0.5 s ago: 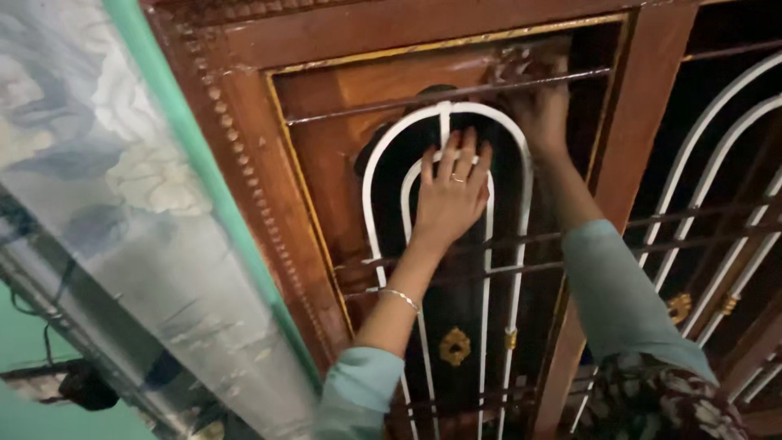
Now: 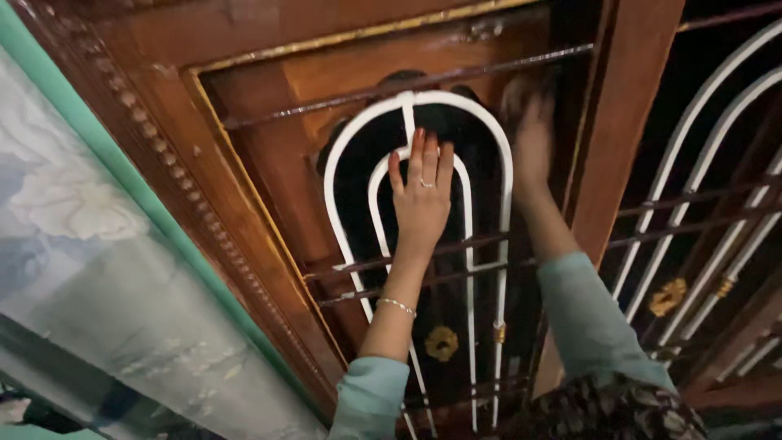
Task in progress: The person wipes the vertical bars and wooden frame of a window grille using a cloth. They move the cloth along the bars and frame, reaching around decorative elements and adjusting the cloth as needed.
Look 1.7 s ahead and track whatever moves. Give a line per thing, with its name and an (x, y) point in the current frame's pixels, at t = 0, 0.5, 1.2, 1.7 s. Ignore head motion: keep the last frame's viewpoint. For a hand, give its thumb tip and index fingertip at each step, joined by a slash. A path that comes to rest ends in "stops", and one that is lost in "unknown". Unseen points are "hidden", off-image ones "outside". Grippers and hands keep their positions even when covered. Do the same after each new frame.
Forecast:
pale pink cleaning cloth: (523, 100) (508, 158) outside outside
left hand: (441, 169)/(445, 143) (438, 173)/(445, 147) (458, 215)/(459, 193) outside
right hand: (525, 105)/(523, 101) (498, 159)/(504, 152) outside/(667, 423) outside

